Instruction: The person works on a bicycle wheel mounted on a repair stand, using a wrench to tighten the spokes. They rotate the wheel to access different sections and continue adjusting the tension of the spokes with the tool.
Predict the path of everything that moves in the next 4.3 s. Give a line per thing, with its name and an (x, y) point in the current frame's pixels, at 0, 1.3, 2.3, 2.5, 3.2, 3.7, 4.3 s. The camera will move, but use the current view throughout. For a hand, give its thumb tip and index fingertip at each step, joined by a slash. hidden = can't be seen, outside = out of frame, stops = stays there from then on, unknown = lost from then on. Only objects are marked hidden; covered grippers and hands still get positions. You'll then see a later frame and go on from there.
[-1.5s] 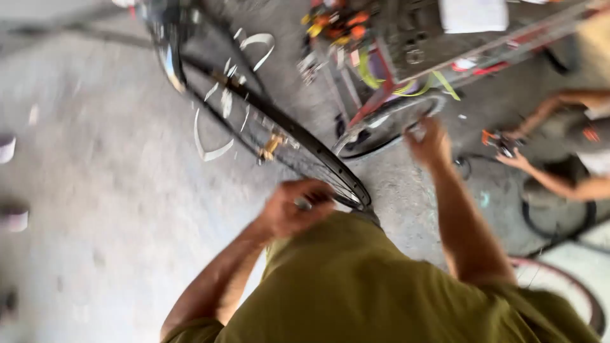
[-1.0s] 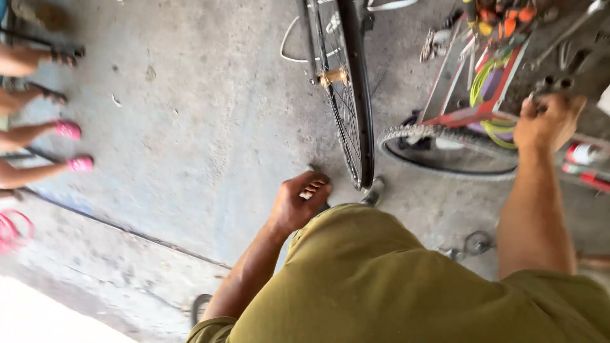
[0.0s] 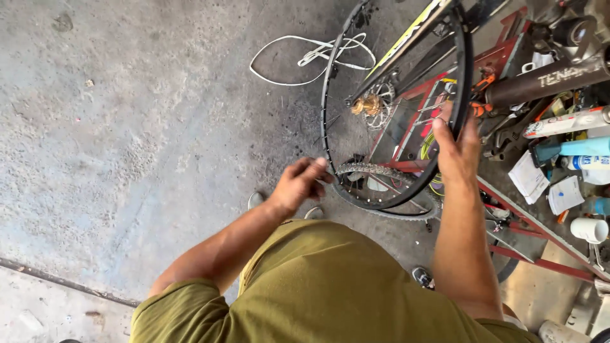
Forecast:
black spoked bicycle wheel with gold hub: (396, 103) (401, 101) (398, 90) (399, 91) (396, 87) (396, 93) (400, 87)
small silver spoke wrench: hidden (415, 94) (442, 77) (445, 76) (440, 82) (444, 93) (433, 73)
left hand: (325, 159)/(325, 172) (421, 104)/(422, 94) (453, 86)/(446, 70) (456, 86)/(455, 69) (441, 93)/(447, 84) (444, 88)/(452, 92) (438, 88)/(434, 69)
right hand: (435, 117)/(452, 105) (429, 120)/(444, 93) (445, 111)/(450, 89) (448, 114)/(452, 96) (435, 114)/(457, 73) (432, 118)/(446, 100) (434, 83)/(437, 70)

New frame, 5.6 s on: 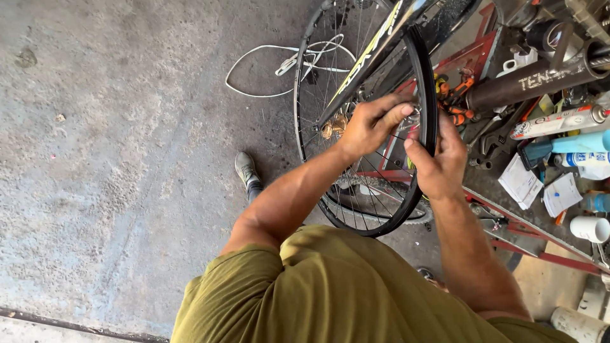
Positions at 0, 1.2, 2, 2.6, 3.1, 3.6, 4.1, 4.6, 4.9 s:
small silver spoke wrench: (410, 113) (403, 102) (409, 133) (399, 97) (403, 93) (410, 111) (395, 135) (406, 97) (403, 97)
left hand: (412, 107)/(420, 97) (413, 115)/(409, 94) (411, 131)/(416, 129) (412, 109)/(402, 84) (414, 104)/(408, 91) (407, 99)/(415, 107) (399, 149)/(394, 136) (415, 111)/(408, 96) (410, 109)/(413, 93)
right hand: (406, 140)/(421, 111) (398, 122)/(404, 104) (401, 156)/(419, 136) (396, 115)/(402, 106) (403, 120)/(417, 66) (400, 133)/(407, 118) (405, 122)/(409, 97) (405, 124)/(406, 106) (403, 125)/(420, 76)

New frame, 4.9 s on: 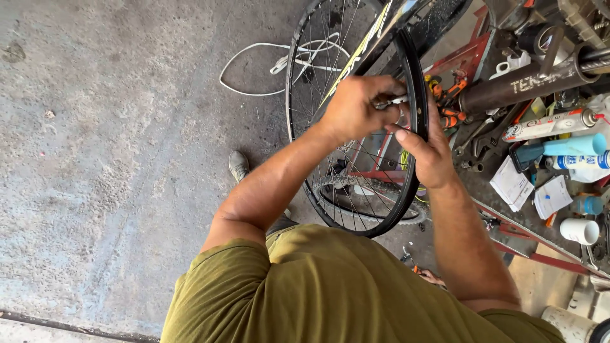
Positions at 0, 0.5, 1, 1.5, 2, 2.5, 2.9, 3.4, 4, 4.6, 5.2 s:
small silver spoke wrench: (394, 100) (404, 111) (380, 111) (389, 102) (394, 104) (393, 101) (395, 114) (391, 135) (390, 98) (393, 95) (389, 125)
left hand: (401, 112)/(404, 96) (405, 110)/(410, 101) (387, 131)/(377, 111) (400, 117)/(400, 93) (405, 124)/(403, 99) (402, 117)/(394, 102) (399, 121)/(404, 98) (391, 137)/(392, 132) (398, 113)/(394, 85) (395, 106)/(402, 94) (385, 126)/(394, 119)
right hand: (393, 129)/(411, 80) (401, 142)/(418, 114) (393, 132)/(405, 92) (392, 141)/(399, 107) (391, 141)/(397, 104) (387, 140)/(404, 99) (384, 141)/(404, 93) (389, 161)/(414, 126) (396, 131)/(386, 105) (395, 138)/(400, 88) (389, 164)/(411, 120)

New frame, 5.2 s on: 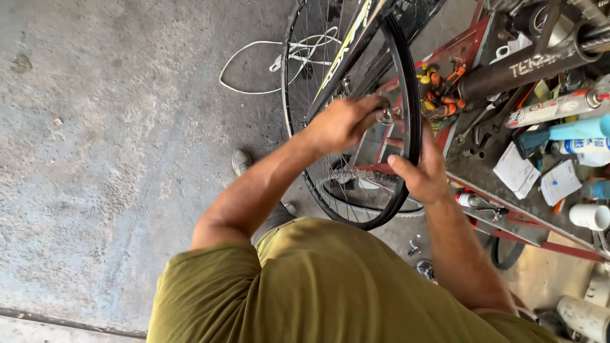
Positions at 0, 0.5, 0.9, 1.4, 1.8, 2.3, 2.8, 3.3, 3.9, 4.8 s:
small silver spoke wrench: (385, 115) (382, 89) (387, 93) (392, 95) (397, 111) (378, 92) (384, 88) (387, 84) (395, 103) (385, 91)
left hand: (381, 116)/(390, 109) (393, 102)/(387, 80) (399, 103)/(394, 83) (396, 103)/(401, 84) (396, 112)/(399, 109) (393, 103)/(382, 80) (394, 102)/(390, 83) (400, 93)/(399, 79) (393, 100)/(393, 95) (399, 99)/(390, 75)
right hand: (387, 155)/(407, 109) (385, 117)/(387, 88) (393, 128)/(392, 104) (383, 132)/(400, 84) (393, 146)/(412, 110) (382, 118)/(384, 85) (394, 127)/(388, 101) (390, 132)/(390, 90) (388, 140)/(402, 107) (382, 111)/(390, 95)

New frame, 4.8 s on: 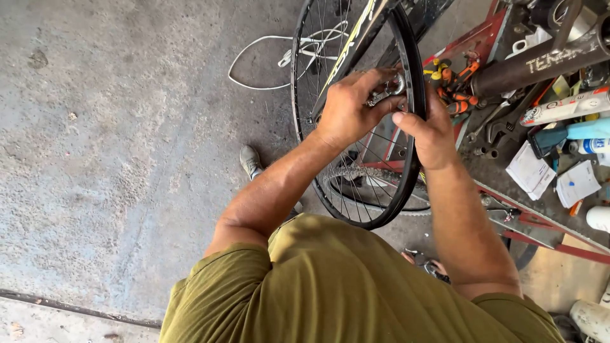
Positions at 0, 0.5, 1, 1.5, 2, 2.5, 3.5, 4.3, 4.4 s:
small silver spoke wrench: (390, 89) (394, 83) (403, 96) (382, 114) (389, 84) (390, 88) (382, 104) (392, 84) (392, 88)
left hand: (405, 97)/(396, 72) (398, 102)/(389, 92) (400, 100)/(407, 81) (391, 134)/(386, 121) (401, 99)/(398, 71) (394, 98)/(400, 86) (389, 122)/(384, 106) (405, 102)/(403, 91) (406, 105)/(406, 95)
right hand: (387, 110)/(395, 93) (391, 118)/(399, 75) (400, 127)/(409, 105) (391, 119)/(396, 75) (391, 120)/(393, 98) (391, 130)/(403, 75) (389, 109)/(394, 74) (387, 122)/(395, 80) (384, 122)/(393, 80)

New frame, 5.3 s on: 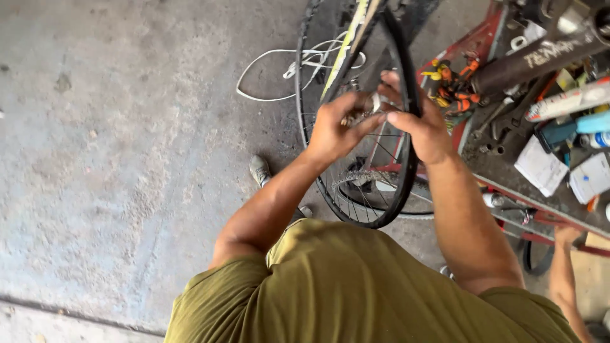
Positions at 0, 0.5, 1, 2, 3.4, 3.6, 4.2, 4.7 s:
small silver spoke wrench: (371, 105) (386, 86) (391, 91) (380, 83) (391, 129) (381, 120) (388, 84) (392, 96)
left hand: (385, 120)/(373, 108) (396, 102)/(394, 74) (391, 99)/(396, 77) (393, 99)/(378, 77) (387, 133)/(392, 128) (388, 137)/(383, 122) (399, 95)/(396, 75) (394, 104)/(399, 78)
right hand: (386, 112)/(389, 77) (396, 129)/(396, 102) (385, 127)/(402, 73) (397, 118)/(390, 82) (391, 146)/(407, 111) (389, 115)/(392, 80) (390, 125)/(393, 92) (392, 121)/(405, 84)

